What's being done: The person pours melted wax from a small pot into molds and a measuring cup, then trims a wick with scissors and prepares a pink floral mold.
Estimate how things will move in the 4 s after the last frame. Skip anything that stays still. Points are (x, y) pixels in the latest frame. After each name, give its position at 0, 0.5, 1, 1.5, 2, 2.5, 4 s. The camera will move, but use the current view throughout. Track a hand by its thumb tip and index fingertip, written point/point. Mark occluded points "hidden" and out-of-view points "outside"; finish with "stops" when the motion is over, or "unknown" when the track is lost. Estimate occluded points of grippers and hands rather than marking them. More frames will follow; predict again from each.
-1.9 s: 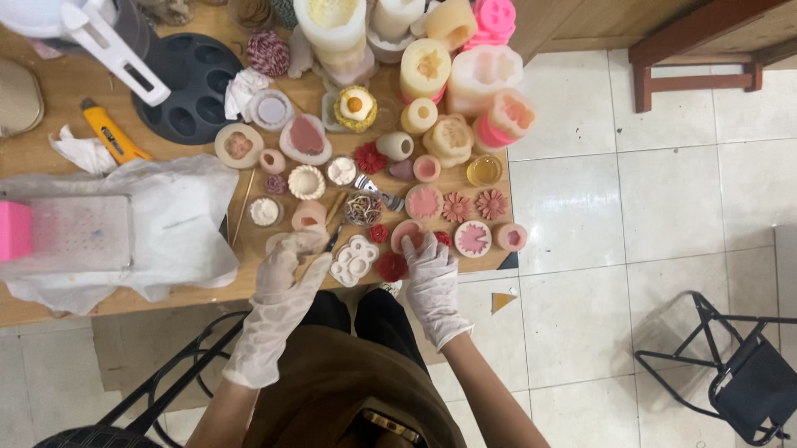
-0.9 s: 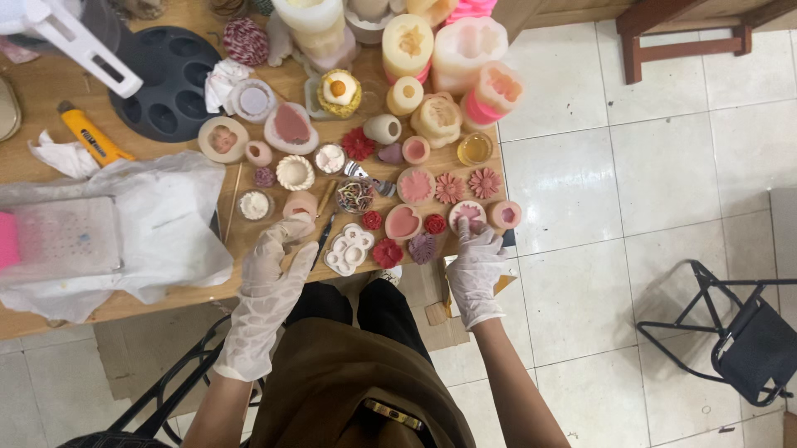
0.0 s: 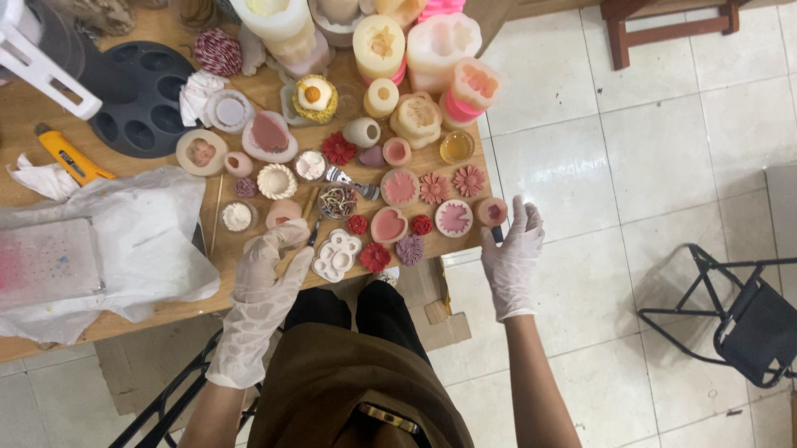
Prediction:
small round peach silicone mold: (492, 212) (457, 210) (13, 315) outside outside (18, 151) hidden
clear plastic box: (45, 261) (45, 261) (45, 261) (29, 250) outside outside outside
left hand: (308, 253)/(299, 231) (267, 258)/(278, 237) outside/(10, 272) outside outside outside outside
right hand: (492, 229)/(517, 199) (440, 222)/(459, 183) (8, 342)/outside outside outside outside/(13, 135) outside

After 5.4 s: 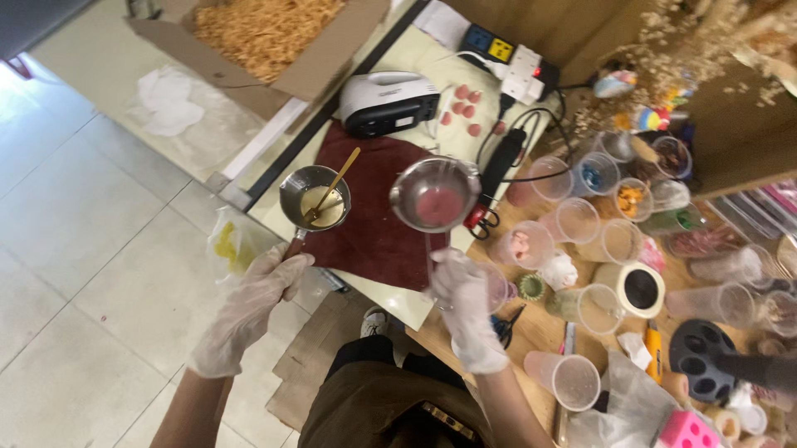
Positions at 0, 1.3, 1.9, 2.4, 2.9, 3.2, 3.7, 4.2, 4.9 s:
small steel saucepan with wooden handle: (314, 199) (470, 194) stops
steel melting bowl with pink wax: (436, 195) (747, 298) (722, 262) (731, 268) (781, 295) outside (796, 287) (760, 298) (656, 279)
crumpled white tissue: (635, 350) (635, 350) (635, 350) (637, 353) (749, 343) outside (793, 348) (726, 343) (654, 299)
left hand: (307, 256)/(310, 255) (686, 344)/(670, 330) (683, 295)/(685, 298) (680, 303)/(674, 307) (714, 331)/(706, 335) (725, 348)/(715, 350) (726, 330)/(714, 332) (694, 331)/(685, 338) (601, 325)/(599, 331)
right hand: (452, 253)/(435, 258) (684, 341)/(672, 340) (644, 335)/(631, 325) (614, 355)/(623, 354) (745, 346)/(748, 351) (796, 397)/(770, 349) (795, 369)/(739, 304) (706, 318)/(703, 300) (623, 290)/(625, 288)

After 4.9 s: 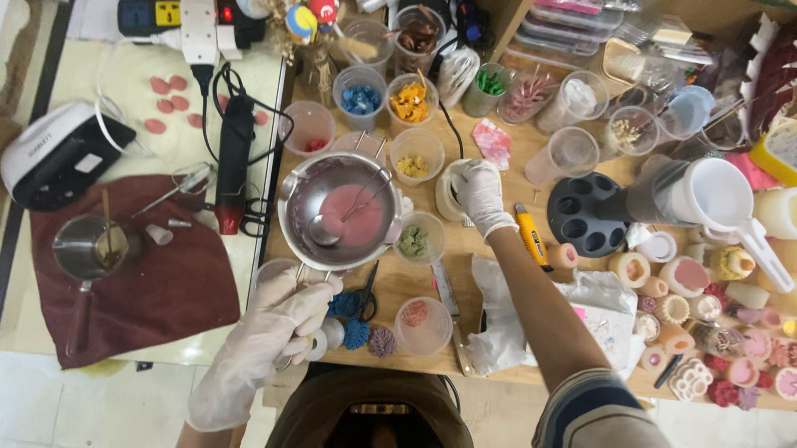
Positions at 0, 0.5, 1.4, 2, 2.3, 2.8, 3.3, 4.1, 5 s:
steel melting bowl with pink wax: (340, 212) (347, 206) (372, 200) (377, 198) (390, 192) (466, 175) (486, 174) (487, 171) (482, 180)
crumpled white tissue: (462, 182) (466, 186) (477, 189) (474, 172) (476, 196) (493, 221) (510, 247) stops
left hand: (323, 289)/(335, 291) (337, 281)/(346, 281) (356, 274)/(362, 279) (360, 270)/(366, 273) (369, 269)/(372, 271) (449, 241)/(446, 248) (478, 240)/(474, 242) (501, 222)/(468, 190) (290, 279)/(298, 263)
right hand: (455, 179)/(458, 175) (458, 189)/(459, 187) (471, 191)/(476, 196) (470, 175)/(471, 183) (472, 197)/(481, 207) (455, 232)/(461, 240) (471, 225)/(465, 228) (549, 227)/(535, 231) (557, 254)/(543, 242)

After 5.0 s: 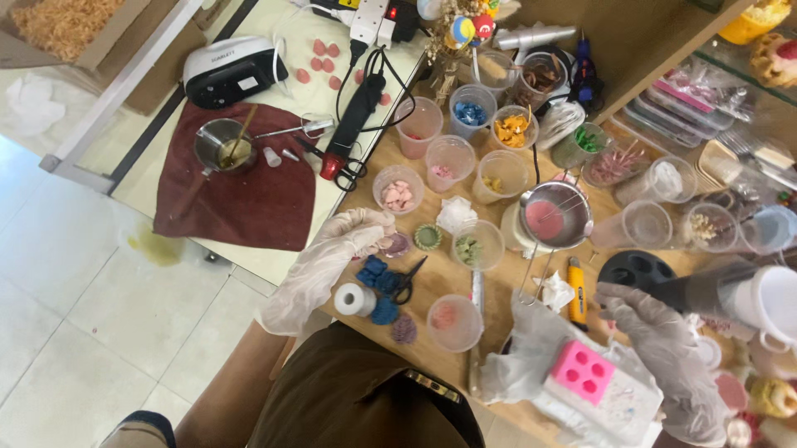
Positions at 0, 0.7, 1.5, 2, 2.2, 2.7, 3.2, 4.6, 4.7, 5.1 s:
pink four-cavity silicone mold: (583, 372) (583, 372) (583, 372) (583, 372) (583, 372) (570, 392) (593, 394) stops
clear plastic box: (604, 393) (604, 393) (604, 393) (604, 393) (604, 393) (582, 398) (605, 399) stops
left hand: (378, 231)/(386, 223) (331, 212)/(345, 210) (352, 217)/(365, 219) (458, 274)/(470, 271) (482, 315)/(493, 305) (504, 346)/(508, 338) (428, 312)/(431, 301) (537, 310)/(543, 301) (571, 312)/(578, 304) (657, 348)/(661, 342)
right hand: (613, 308)/(600, 296) (565, 429)/(561, 413) (564, 423)/(558, 405) (636, 447)/(641, 424) (546, 398)/(603, 349) (560, 414)/(586, 363) (655, 355)/(648, 341) (662, 383)/(657, 383) (708, 429)/(695, 439) outside

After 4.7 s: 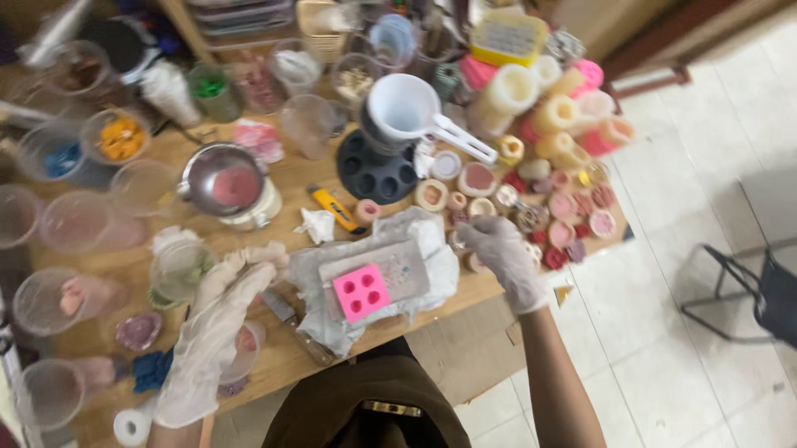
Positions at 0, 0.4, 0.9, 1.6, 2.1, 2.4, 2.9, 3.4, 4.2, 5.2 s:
white spool of wick thread: (135, 424) (135, 424) (135, 424) (135, 424) (151, 423) outside (387, 287) (414, 263) (419, 255) (419, 255)
black scissors: (187, 356) (187, 356) (187, 356) (187, 356) (187, 356) (187, 356) (187, 356) (187, 356) (187, 356) (241, 378)
left hand: (266, 274)/(276, 257) (339, 238)/(348, 226) (387, 269)/(381, 251) outside (166, 406)/(152, 417) outside (388, 309)/(379, 257) (415, 284)/(422, 228) (174, 375)/(149, 368) (245, 385)/(242, 368)
right hand: (453, 233)/(459, 243) (531, 230)/(522, 228) (499, 163)/(490, 162) (446, 221)/(439, 220) (350, 246)/(342, 239) (393, 238)/(384, 227) (474, 273)/(459, 256) (472, 271)/(461, 259) (435, 244)/(423, 239) (361, 371)/(353, 347)

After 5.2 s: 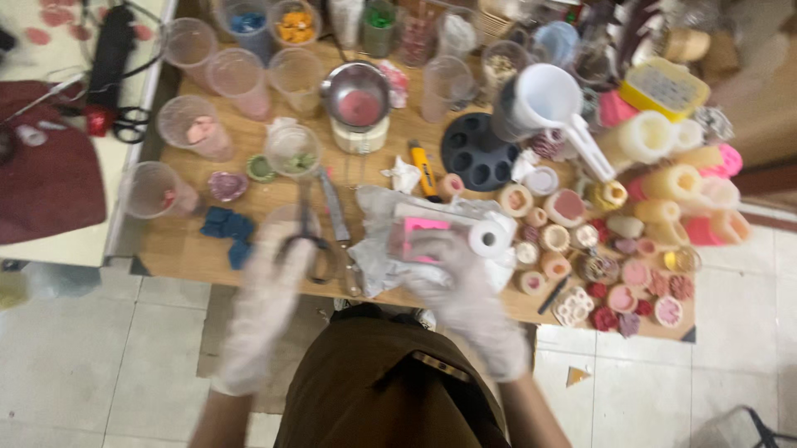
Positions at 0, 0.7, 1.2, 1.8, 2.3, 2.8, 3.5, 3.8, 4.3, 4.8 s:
white spool of wick thread: (489, 236) (489, 236) (483, 235) (514, 272) (505, 259) (506, 232) (512, 240) (507, 238) (475, 277) (482, 261)
black scissors: (305, 243) (550, 283) (578, 268) (583, 262) (586, 267) (559, 251) (559, 243) (562, 246) (529, 263) (524, 259)
left hand: (306, 249)/(308, 238) (539, 283)/(528, 271) (506, 253)/(498, 207) (499, 285)/(541, 256) (479, 299)/(479, 224) (484, 261)/(475, 209) (525, 282)/(528, 265) (496, 261)/(490, 257) (453, 245)/(456, 244) (452, 242)/(451, 243)
right hand: (406, 286)/(413, 260) (518, 298)/(525, 289) (559, 275)/(555, 269) (549, 282)/(533, 246) (529, 294)/(546, 252) (547, 235)/(488, 235) (549, 241)/(503, 229) (556, 242)/(500, 232) (516, 276)/(494, 251) (495, 278)/(515, 251)

